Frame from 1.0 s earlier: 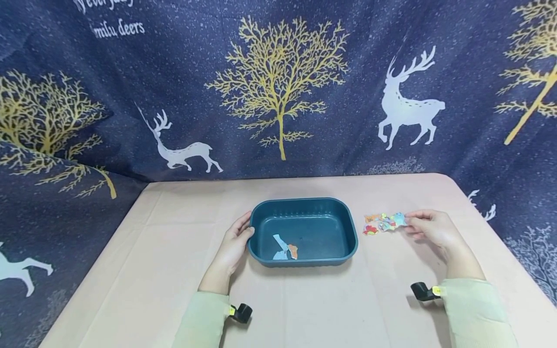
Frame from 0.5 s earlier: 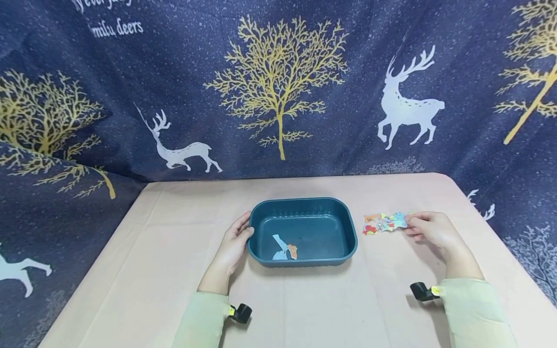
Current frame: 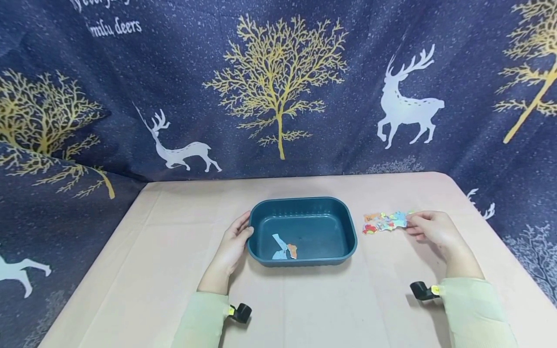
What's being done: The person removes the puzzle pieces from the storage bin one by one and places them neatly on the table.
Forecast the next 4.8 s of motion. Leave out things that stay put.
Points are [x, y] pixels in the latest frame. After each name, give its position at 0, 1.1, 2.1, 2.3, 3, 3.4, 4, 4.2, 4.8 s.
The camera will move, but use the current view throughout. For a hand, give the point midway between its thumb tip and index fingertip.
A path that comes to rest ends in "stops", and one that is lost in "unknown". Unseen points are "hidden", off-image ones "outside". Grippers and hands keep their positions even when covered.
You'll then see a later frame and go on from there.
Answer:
right hand: [409, 218] [408, 223] [407, 220] [405, 218] [395, 205] [374, 205] [339, 211] [324, 215] [292, 235]

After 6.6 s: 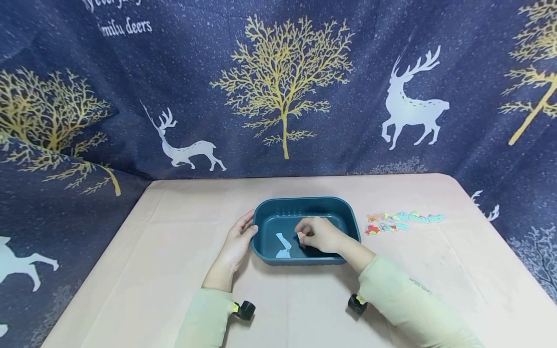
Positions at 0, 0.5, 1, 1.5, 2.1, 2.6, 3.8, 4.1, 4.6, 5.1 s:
orange puzzle piece: [301, 237] [305, 235] [316, 226] [339, 220] [367, 216] [386, 211] [417, 217] [417, 222] [417, 225] [417, 227]
right hand: [297, 236] [304, 232] [318, 225] [338, 216] [367, 211] [392, 204] [424, 213] [424, 218] [426, 220] [432, 216]

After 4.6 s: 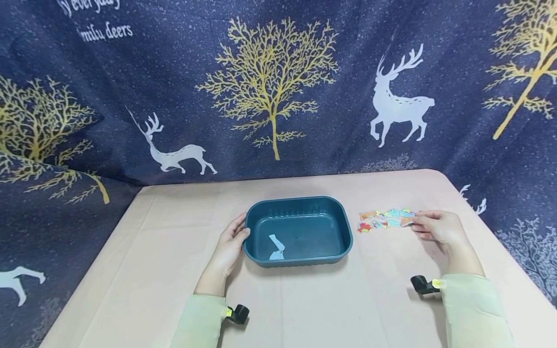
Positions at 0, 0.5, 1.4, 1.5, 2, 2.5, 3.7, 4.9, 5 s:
light blue star-like puzzle piece: [276, 255] [276, 255] [276, 255] [276, 255] [276, 255] [276, 255] [276, 255] [285, 238] [286, 237]
right hand: [416, 216] [421, 212] [391, 206] [385, 204] [352, 207] [319, 221] [277, 249] [286, 240] [287, 238]

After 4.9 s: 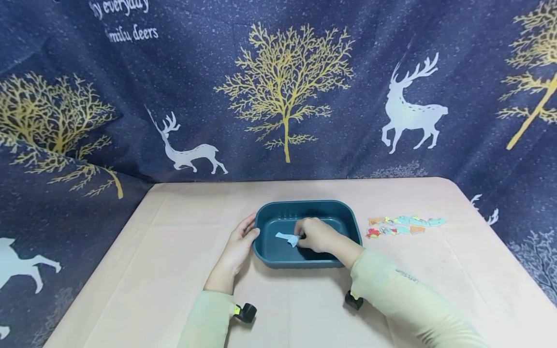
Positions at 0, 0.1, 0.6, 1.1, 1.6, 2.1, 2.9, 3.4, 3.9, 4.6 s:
light blue star-like puzzle piece: [293, 240] [295, 238] [301, 229] [318, 222] [341, 218] [364, 216] [411, 212] [432, 217] [435, 225] [433, 229]
right hand: [295, 241] [297, 239] [301, 227] [319, 220] [343, 213] [369, 212] [418, 210] [439, 216] [440, 226] [437, 231]

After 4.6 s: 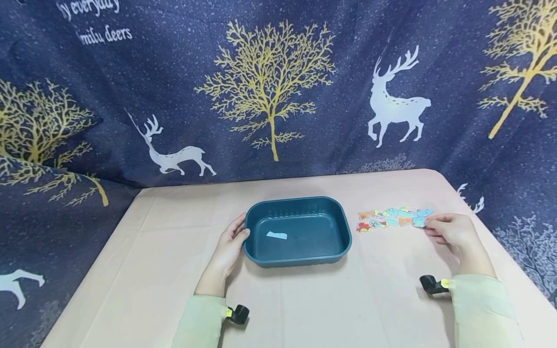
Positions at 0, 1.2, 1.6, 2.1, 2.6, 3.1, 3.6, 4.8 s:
right hand: [424, 223] [424, 223] [422, 211] [381, 202] [340, 204] [309, 216] [285, 228] [281, 238]

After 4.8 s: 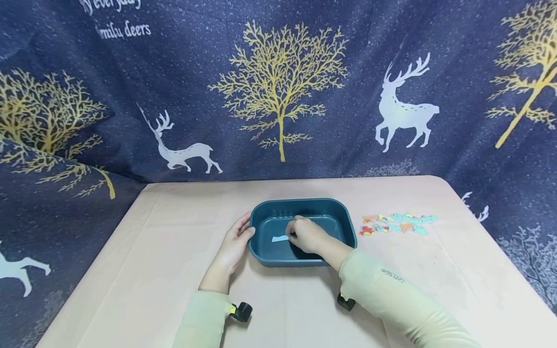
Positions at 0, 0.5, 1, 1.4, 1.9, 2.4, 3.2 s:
light blue strip puzzle piece: [281, 239] [282, 236] [280, 232] [282, 231] [293, 226] [310, 221] [388, 213]
right hand: [286, 237] [287, 236] [286, 230] [288, 229] [300, 226] [318, 219] [395, 211]

